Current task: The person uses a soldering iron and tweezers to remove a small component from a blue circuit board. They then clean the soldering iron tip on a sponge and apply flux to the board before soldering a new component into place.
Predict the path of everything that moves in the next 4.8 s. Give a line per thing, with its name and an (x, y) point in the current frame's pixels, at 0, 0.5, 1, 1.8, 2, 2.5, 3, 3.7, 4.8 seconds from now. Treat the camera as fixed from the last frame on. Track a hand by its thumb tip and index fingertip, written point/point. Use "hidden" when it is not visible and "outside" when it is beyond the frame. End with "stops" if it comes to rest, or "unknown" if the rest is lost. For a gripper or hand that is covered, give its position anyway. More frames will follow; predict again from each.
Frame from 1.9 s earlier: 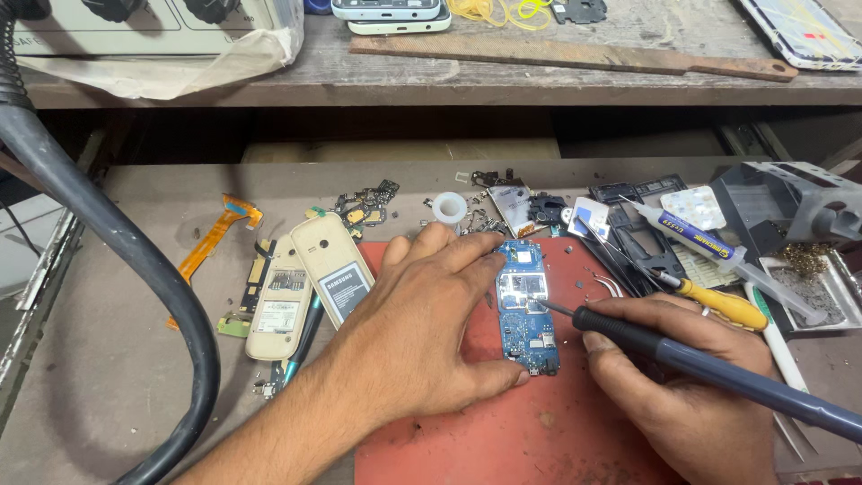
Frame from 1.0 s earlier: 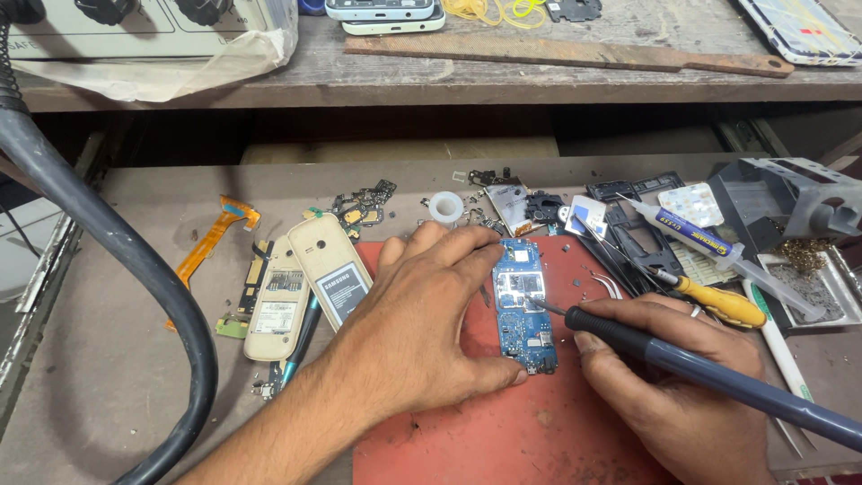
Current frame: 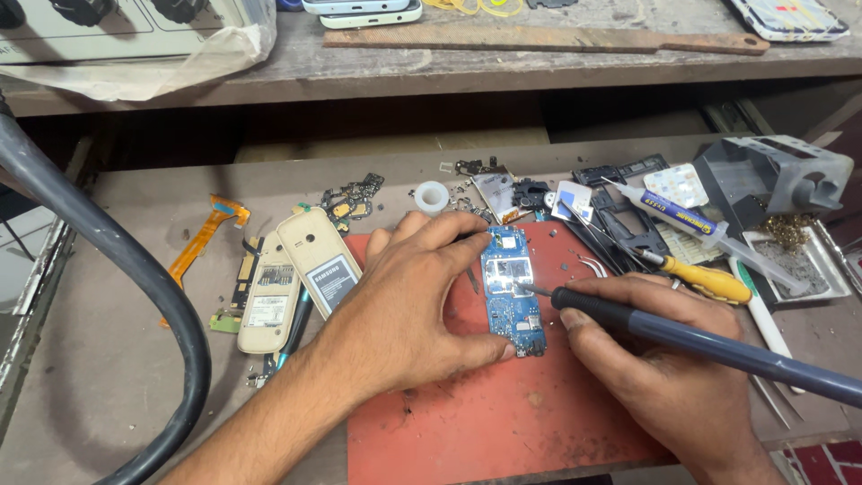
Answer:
blue and black soldering iron: (692, 339) (698, 341) (706, 346) (703, 350) (703, 348) (707, 349) (706, 350) (709, 348) (725, 347)
right hand: (575, 316)/(576, 287) (575, 320)/(577, 292) (584, 320)/(588, 291) (582, 323)/(583, 294) (578, 323)/(582, 294) (585, 323)/(589, 294) (584, 322)/(588, 293) (588, 322)/(589, 292) (596, 320)/(596, 288)

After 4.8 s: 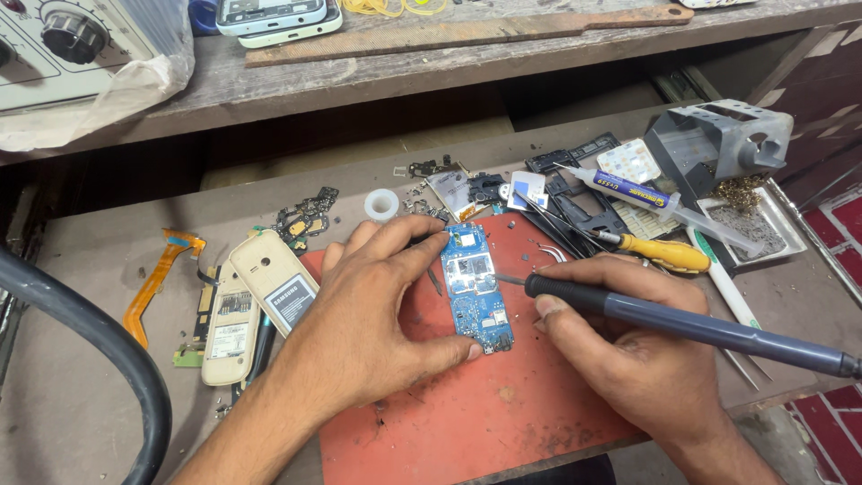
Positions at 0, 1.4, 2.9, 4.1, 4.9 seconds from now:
left hand: (465, 357)/(445, 240) (472, 359)/(446, 236) (472, 344)/(451, 231) (447, 324)/(448, 278) (446, 326)/(450, 276)

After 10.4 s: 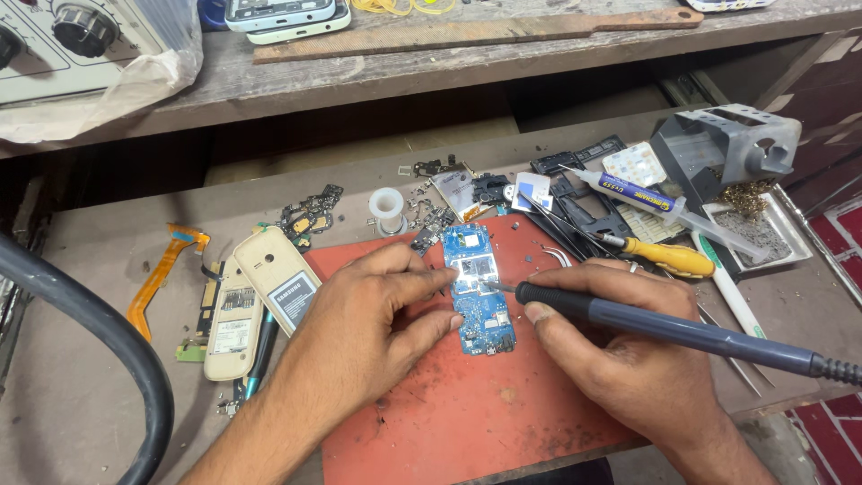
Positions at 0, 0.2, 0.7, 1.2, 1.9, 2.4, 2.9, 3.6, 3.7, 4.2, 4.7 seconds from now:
blue and black soldering iron: (655, 326) (654, 326) (658, 325) (656, 324) (657, 326) (658, 325) (656, 324) (681, 307) (672, 305) (665, 305) (660, 305)
left hand: (450, 328)/(451, 277) (449, 329)/(452, 278) (449, 328)/(450, 278) (450, 328)/(451, 277) (451, 330)/(452, 279) (453, 329)/(454, 278) (452, 329)/(453, 278) (484, 369)/(468, 273) (473, 371)/(468, 278) (467, 375)/(466, 280) (466, 375)/(468, 282)
right hand: (538, 312)/(539, 283) (539, 313)/(538, 284) (541, 313)/(541, 284) (541, 314)/(541, 285) (543, 313)/(542, 284) (541, 312)/(542, 285) (541, 313)/(541, 284) (557, 287)/(554, 256) (553, 287)/(550, 258) (548, 290)/(549, 264) (547, 291)/(547, 263)

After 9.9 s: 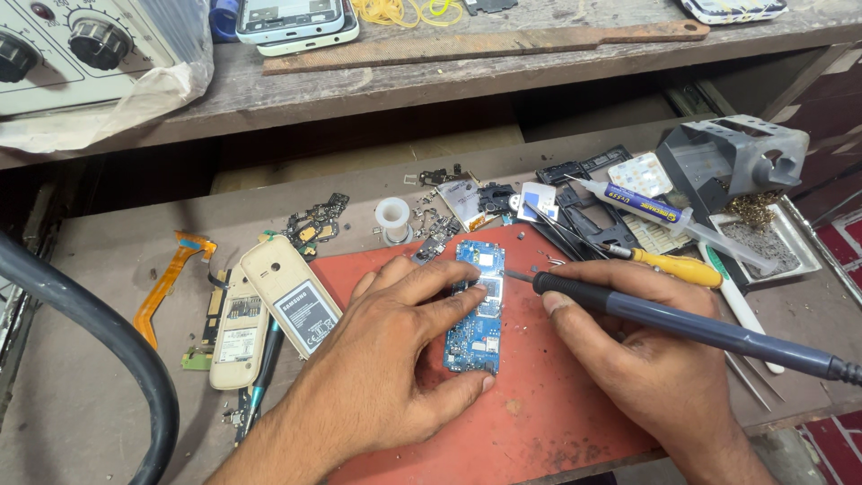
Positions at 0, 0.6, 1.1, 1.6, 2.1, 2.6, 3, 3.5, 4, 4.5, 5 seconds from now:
left hand: (474, 387)/(476, 294) (474, 387)/(475, 295) (474, 386)/(475, 294) (473, 387)/(475, 294) (473, 389)/(474, 295) (472, 387)/(473, 292) (474, 387)/(476, 295) (474, 388)/(476, 295) (474, 389)/(476, 296) (478, 389)/(470, 284) (502, 373)/(457, 268)

